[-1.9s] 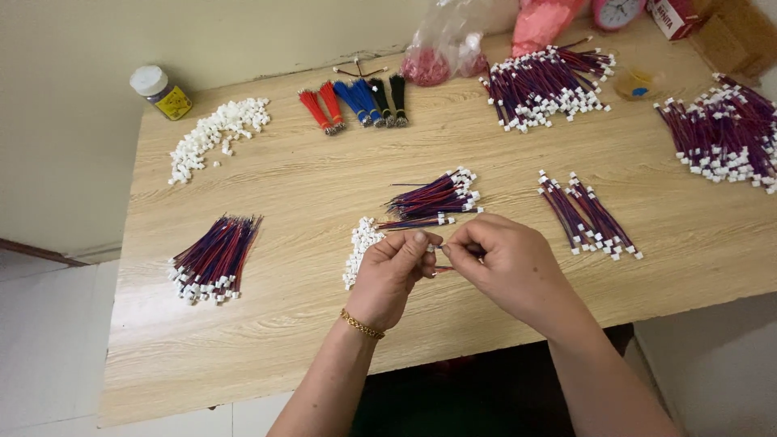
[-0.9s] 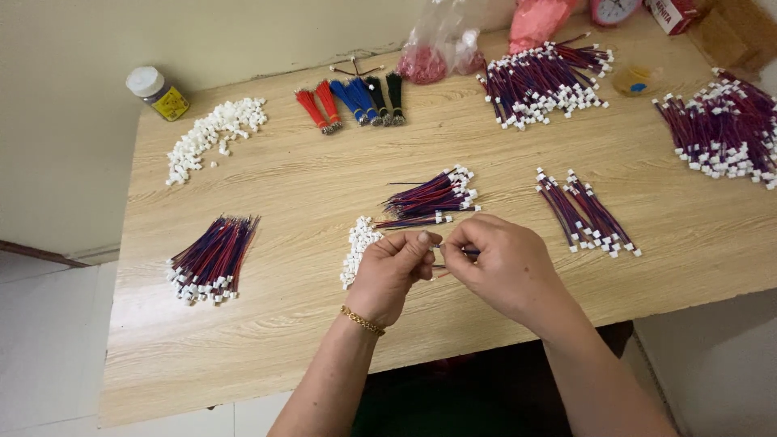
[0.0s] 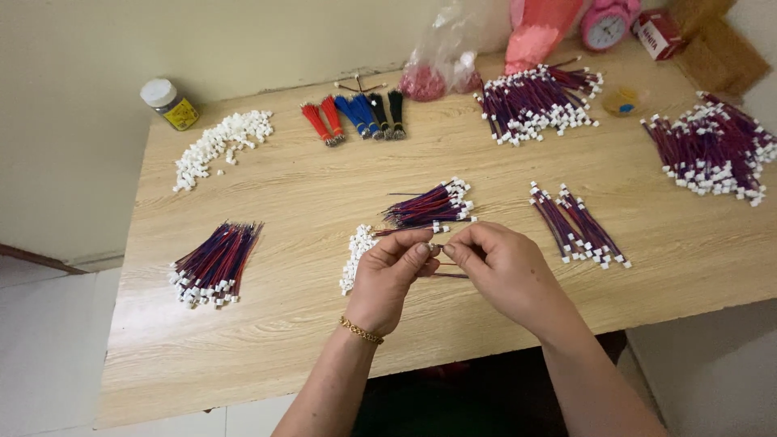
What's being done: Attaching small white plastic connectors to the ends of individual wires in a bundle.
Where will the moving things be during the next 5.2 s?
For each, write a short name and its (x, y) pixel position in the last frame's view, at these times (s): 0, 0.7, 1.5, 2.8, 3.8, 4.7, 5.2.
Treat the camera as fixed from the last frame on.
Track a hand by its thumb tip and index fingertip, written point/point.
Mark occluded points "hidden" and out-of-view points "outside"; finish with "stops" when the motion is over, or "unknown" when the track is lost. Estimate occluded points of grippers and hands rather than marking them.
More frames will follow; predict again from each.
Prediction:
red, blue and black wire set: (471, 250) (481, 256) (465, 217) (456, 235) (455, 230) (453, 234) (439, 266)
small white plastic connector: (433, 248) (443, 250) (431, 215) (425, 230) (421, 226) (424, 230) hidden
left hand: (425, 247)/(428, 234) (439, 252)/(442, 247) (427, 215)/(430, 211) (418, 229)/(423, 220) (413, 222)/(419, 213) (416, 228)/(421, 218) (413, 262)/(416, 259)
right hand: (452, 246)/(452, 253) (460, 261)/(458, 263) (439, 214)/(443, 222) (433, 232)/(437, 238) (436, 225)/(439, 232) (433, 229)/(435, 235) (454, 252)/(455, 244)

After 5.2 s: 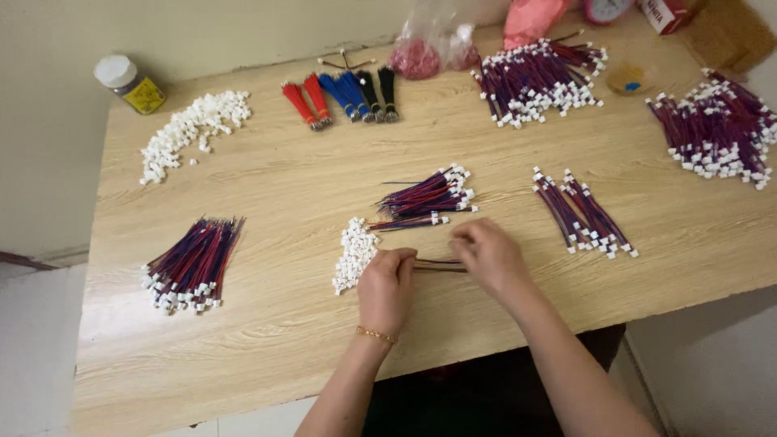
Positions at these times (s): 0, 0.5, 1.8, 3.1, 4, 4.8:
red, blue and black wire set: hidden (412, 227) (453, 226) (443, 246) (434, 236) (451, 249)
left hand: (412, 259)/(415, 255) (403, 267)/(404, 259) (400, 244)/(406, 241) (410, 249)/(412, 245) (361, 222)/(358, 220) (408, 241)/(415, 232)
right hand: (456, 247)/(456, 238) (443, 230)/(444, 218) (506, 223)/(504, 205) (430, 245)/(424, 242) (441, 241)/(438, 243) (435, 248)/(438, 251)

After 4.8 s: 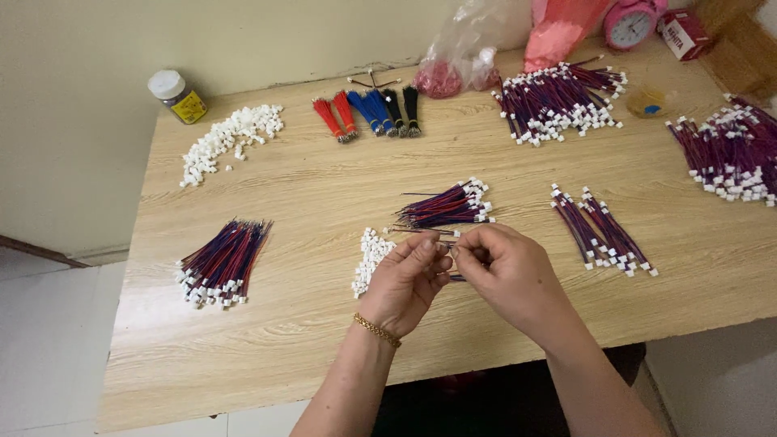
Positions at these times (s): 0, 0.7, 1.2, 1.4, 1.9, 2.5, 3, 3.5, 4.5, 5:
red, blue and black wire set: (471, 251) (479, 249) (475, 248) (474, 246) (477, 247) (475, 246) (473, 243) (460, 246) (458, 260) (457, 267)
red, blue and black wire set: hidden hidden hidden hidden hidden hidden hidden hidden (450, 241) (469, 241)
left hand: (430, 245)/(436, 237) (433, 245)/(438, 236) (440, 246)/(443, 242) (435, 241)/(439, 237) (432, 239)/(439, 235) (430, 240)/(439, 237) (436, 241)/(440, 237) (428, 244)/(433, 240) (422, 269)/(422, 263) (468, 246)/(471, 238)
right hand: (456, 250)/(459, 253) (458, 251)/(462, 255) (456, 249)/(460, 253) (453, 248)/(452, 250) (455, 252)/(460, 255) (456, 248)/(461, 253) (454, 246)/(461, 253) (446, 252)/(448, 254) (480, 250)/(483, 238) (486, 247)/(483, 236)

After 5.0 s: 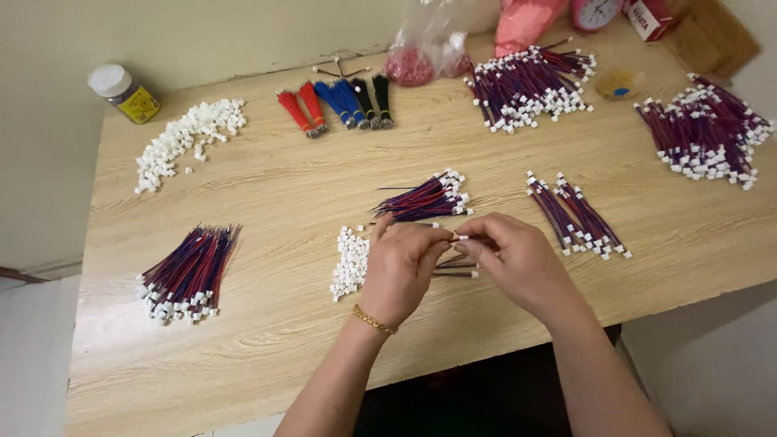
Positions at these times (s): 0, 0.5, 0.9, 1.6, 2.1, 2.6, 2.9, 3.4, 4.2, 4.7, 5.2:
red, blue and black wire set: (447, 239) (445, 234) (432, 247) (432, 237) (434, 240) (433, 258) (429, 247) (435, 241) (455, 241) stops
left hand: (447, 244)/(449, 236) (399, 247)/(404, 248) (417, 250)/(422, 253) (420, 236)/(420, 236) (407, 240)/(410, 239) (404, 256)/(406, 256) (348, 223)/(343, 216) (358, 222)/(355, 224) (402, 231)/(408, 220) (402, 234)/(408, 225) (415, 236)/(416, 227)
right hand: (465, 245)/(461, 233) (489, 229)/(490, 215) (431, 246)/(430, 249) (429, 237)/(425, 244) (431, 241)/(430, 228) (420, 257)/(422, 254) (420, 251)/(419, 252) (421, 240)/(421, 244) (438, 241)/(438, 248) (438, 250)/(437, 254) (433, 243)/(433, 250)

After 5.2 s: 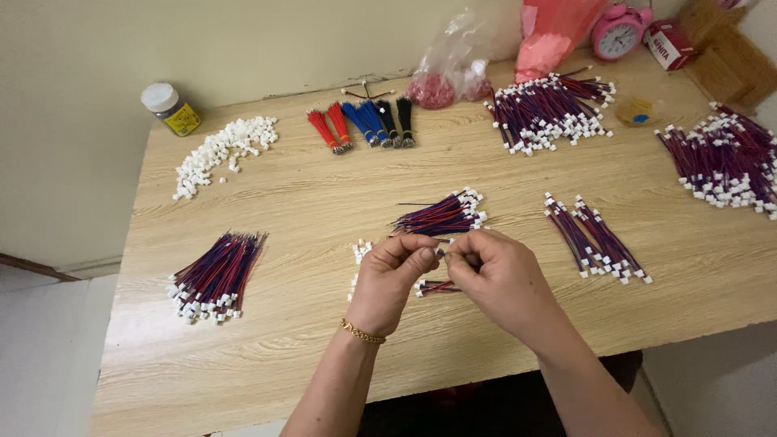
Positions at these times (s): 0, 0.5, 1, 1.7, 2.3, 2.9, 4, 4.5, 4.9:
red, blue and black wire set: (467, 257) (459, 250) (469, 254) (468, 252) (471, 259) (449, 278) stops
red, blue and black wire set: (421, 239) (421, 239) (421, 239) (421, 239) (421, 239) (421, 239) (446, 240) (450, 240) (455, 243)
small white plastic connector: (438, 252) (425, 240) (435, 247) (436, 248) (443, 260) hidden (422, 279) stops
left hand: (433, 251)/(434, 242) (417, 240)/(424, 231) (427, 247)/(433, 239) (428, 248)/(432, 240) (440, 260)/(441, 251) (417, 268)/(419, 261) (423, 245)/(428, 245) (434, 240)/(435, 241) (435, 242)/(433, 240)
right hand: (451, 257)/(450, 264) (443, 260)/(439, 259) (454, 251)/(459, 259) (455, 251)/(460, 260) (459, 263)/(461, 264) (451, 248)/(453, 240) (458, 239)/(455, 225) (462, 229)/(454, 235) (447, 242)/(442, 244)

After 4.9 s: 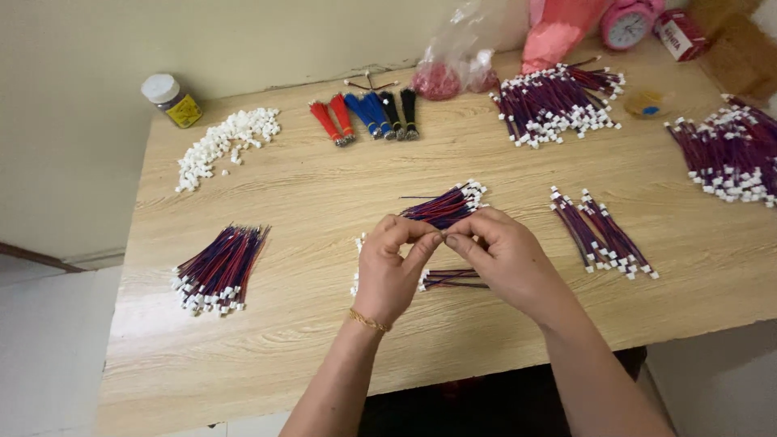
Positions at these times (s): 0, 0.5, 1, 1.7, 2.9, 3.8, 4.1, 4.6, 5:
red, blue and black wire set: (459, 235) (466, 234) (470, 234) (474, 247) (472, 249) (462, 241) stops
left hand: (439, 235)/(437, 232) (377, 237)/(371, 230) (392, 250)/(390, 248) (436, 245)/(430, 230) (433, 245)/(432, 232) (426, 233)/(428, 221) (424, 235)/(426, 224) (426, 236)/(428, 224) (429, 240)/(431, 229)
right hand: (451, 235)/(446, 237) (456, 231)/(452, 236) (459, 236)/(456, 241) (455, 247)/(457, 251) (452, 243)/(459, 250) (449, 247)/(439, 244) (449, 241)/(448, 240) (451, 236)/(454, 243) (456, 235)/(459, 243)

